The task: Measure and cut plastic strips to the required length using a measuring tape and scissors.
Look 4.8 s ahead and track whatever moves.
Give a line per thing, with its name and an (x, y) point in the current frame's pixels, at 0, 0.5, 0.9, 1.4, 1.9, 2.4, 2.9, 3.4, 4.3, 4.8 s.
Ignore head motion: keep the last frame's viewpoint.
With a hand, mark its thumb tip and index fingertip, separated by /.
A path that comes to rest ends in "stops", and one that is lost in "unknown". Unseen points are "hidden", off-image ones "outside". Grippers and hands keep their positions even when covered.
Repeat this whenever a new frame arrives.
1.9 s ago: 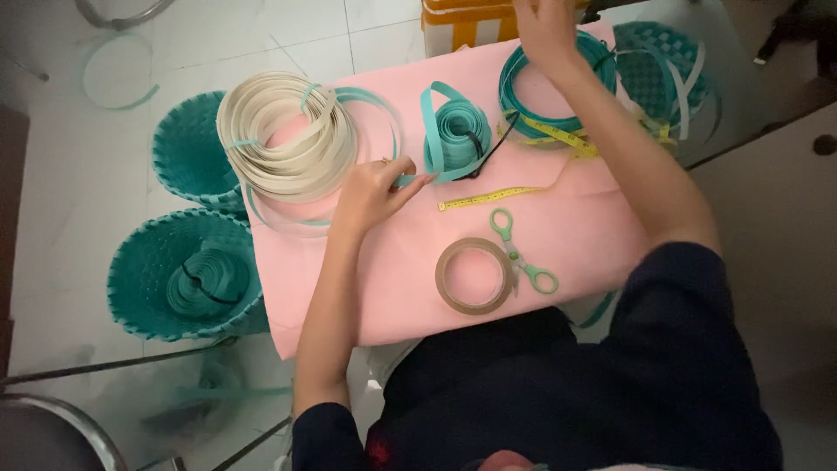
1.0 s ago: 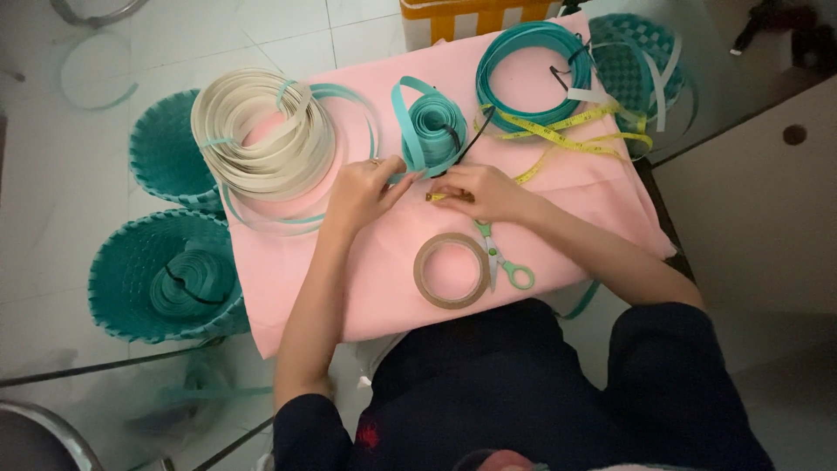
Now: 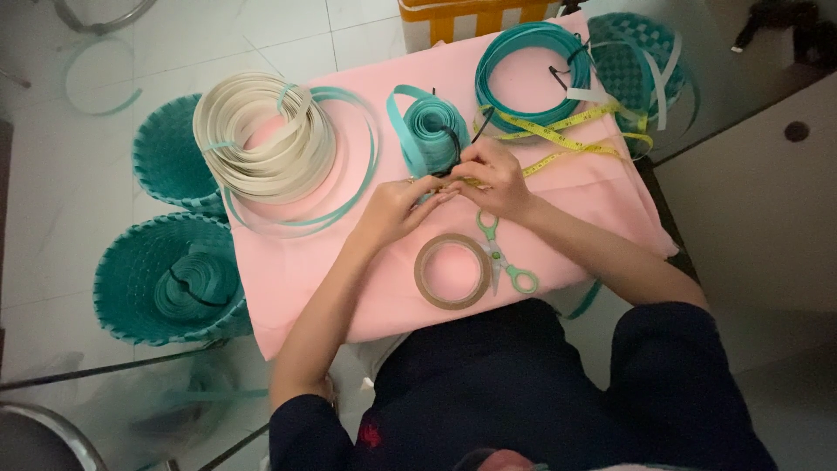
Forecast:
yellow measuring tape: (543, 162) (539, 164) (542, 169) (540, 169) (538, 167) (537, 168) (538, 168) (537, 168) (540, 142) (539, 134)
left hand: (446, 199)/(445, 188) (424, 177)/(423, 169) (435, 180)/(429, 175) (407, 152)/(392, 130) (407, 153)/(392, 136) (404, 149)/(393, 143) (403, 153)/(394, 139) (401, 150)/(391, 141) (358, 127)/(347, 126) (343, 123)/(331, 119)
right hand: (446, 184)/(451, 173) (447, 188)/(457, 179) (444, 195)/(461, 179) (449, 181)/(453, 163) (452, 172)/(454, 164) (449, 176)/(450, 163) (449, 170)/(449, 159) (452, 165)/(446, 155) (463, 149)/(455, 138) (461, 146)/(454, 140)

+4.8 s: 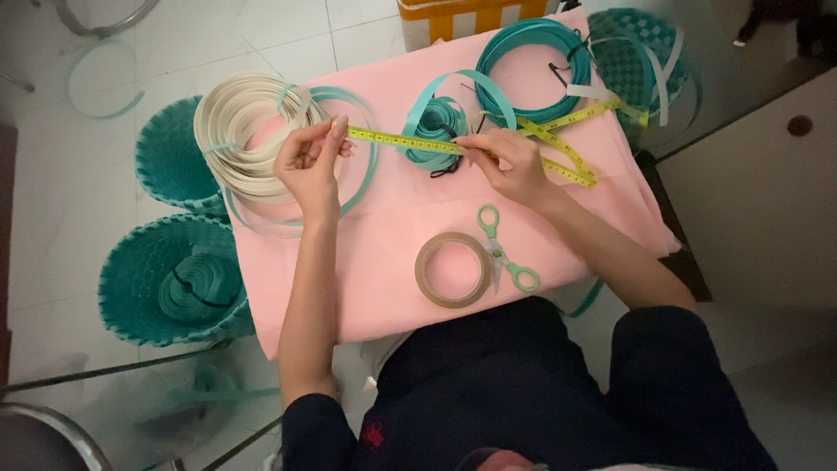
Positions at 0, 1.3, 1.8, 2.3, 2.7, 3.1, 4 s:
left hand: (342, 125)/(330, 121) (342, 123)/(330, 120) (343, 123)/(334, 119) (343, 122)/(335, 119) (384, 136)/(355, 110) (436, 175)/(440, 160) (435, 181)/(434, 178)
right hand: (461, 147)/(453, 140) (465, 149)/(456, 143) (464, 150)/(456, 145) (464, 148)/(456, 145) (464, 157)/(454, 152) (455, 173)/(447, 170) (451, 179)/(447, 169)

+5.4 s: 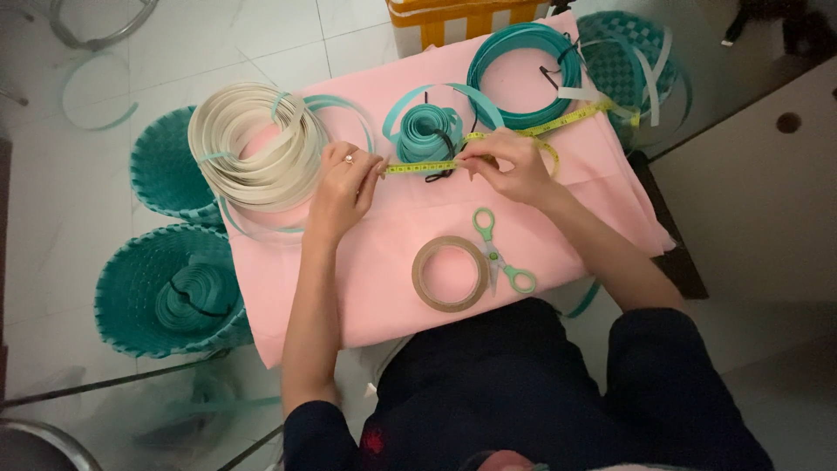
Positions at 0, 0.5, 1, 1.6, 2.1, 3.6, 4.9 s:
yellow measuring tape: (481, 136) (497, 141) (487, 140) (441, 161) (440, 162) (432, 180) (432, 198)
left hand: (380, 165)/(382, 165) (417, 186)/(416, 178) (416, 186)/(413, 187) (379, 167)/(375, 172) (380, 165)/(372, 173) (385, 196)/(394, 197) (408, 207)/(419, 183)
right hand: (458, 160)/(457, 159) (440, 179)/(438, 179) (450, 181)/(447, 172) (470, 154)/(465, 151) (467, 155)/(464, 155) (451, 173)/(452, 166) (440, 188)/(440, 186)

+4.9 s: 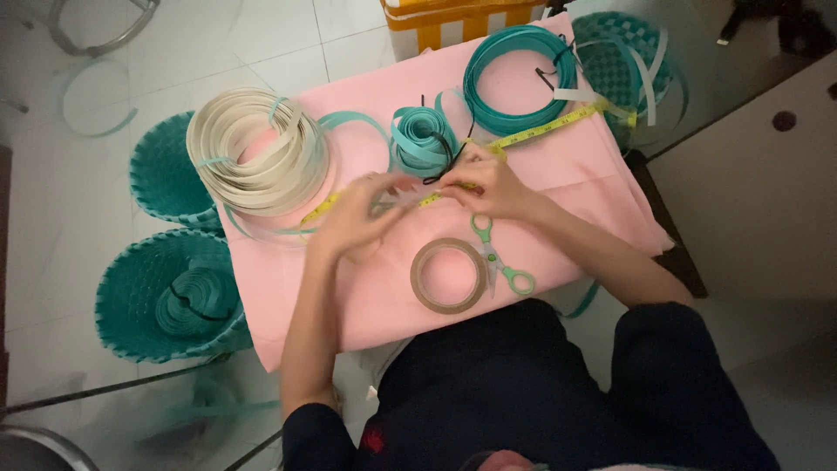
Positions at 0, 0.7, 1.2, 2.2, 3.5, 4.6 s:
yellow measuring tape: (432, 199) (427, 196) (420, 188) (418, 188) (418, 193) (443, 200)
left hand: (408, 208)/(418, 184) (403, 208)/(412, 206) (383, 201)/(390, 203) (376, 202)/(382, 206) (368, 209)/(376, 211) (431, 202)/(437, 215)
right hand: (440, 189)/(439, 187) (438, 194)/(442, 186) (449, 176)/(451, 173) (452, 175)/(452, 173) (461, 176)/(462, 172) (456, 189)/(456, 188)

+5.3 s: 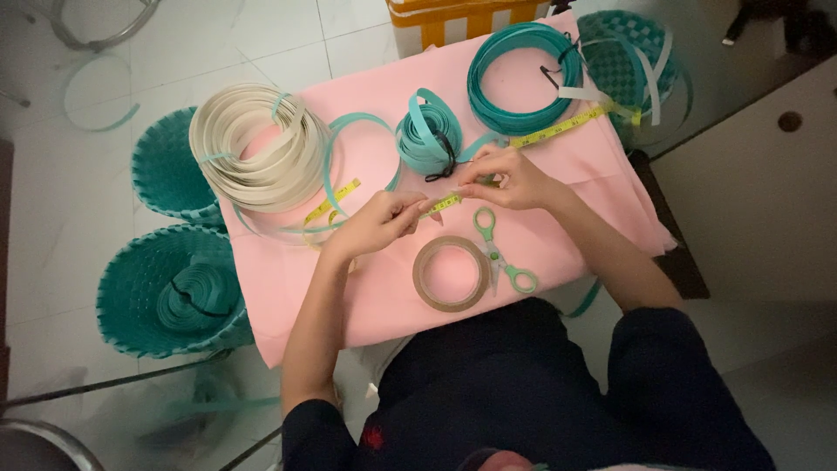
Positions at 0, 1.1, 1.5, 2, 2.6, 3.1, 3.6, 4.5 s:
yellow measuring tape: (445, 203) (447, 188) (445, 186) (445, 182) (443, 182) (444, 181) (440, 172) (431, 158)
green-handled scissors: (497, 256) (505, 256) (529, 276) (555, 195) (529, 207) (541, 191) (485, 221) (454, 214)
left hand: (427, 202)/(432, 225) (418, 200)/(433, 200) (417, 198)/(432, 200) (414, 193)/(427, 204) (411, 195)/(424, 206) (410, 194)/(424, 206) (409, 189)/(424, 198) (402, 174)/(417, 190)
right hand: (458, 191)/(458, 192) (513, 266)/(495, 225) (531, 269)/(515, 232) (555, 208)/(537, 198) (536, 207)/(531, 193) (538, 211)/(534, 176) (484, 250)/(477, 212) (451, 239)/(438, 211)

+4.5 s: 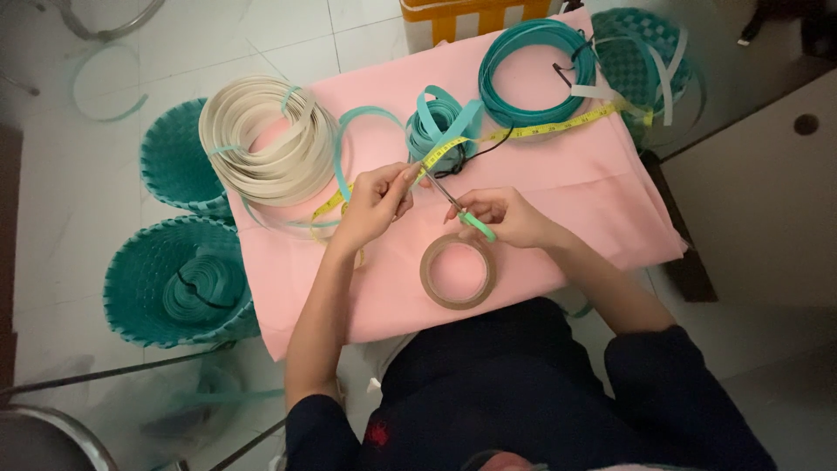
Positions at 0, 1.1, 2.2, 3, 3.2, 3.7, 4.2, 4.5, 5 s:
yellow measuring tape: (441, 153) (441, 161) (443, 139) (448, 152) (448, 148) (449, 154) (454, 160) stops
left hand: (411, 169)/(426, 185) (406, 181)/(418, 179) (406, 171)/(417, 158) (414, 181)/(426, 185) (414, 177)/(428, 182) (414, 181)/(430, 185) (417, 187)/(436, 184) (423, 190)/(441, 186) (425, 190)/(444, 189)

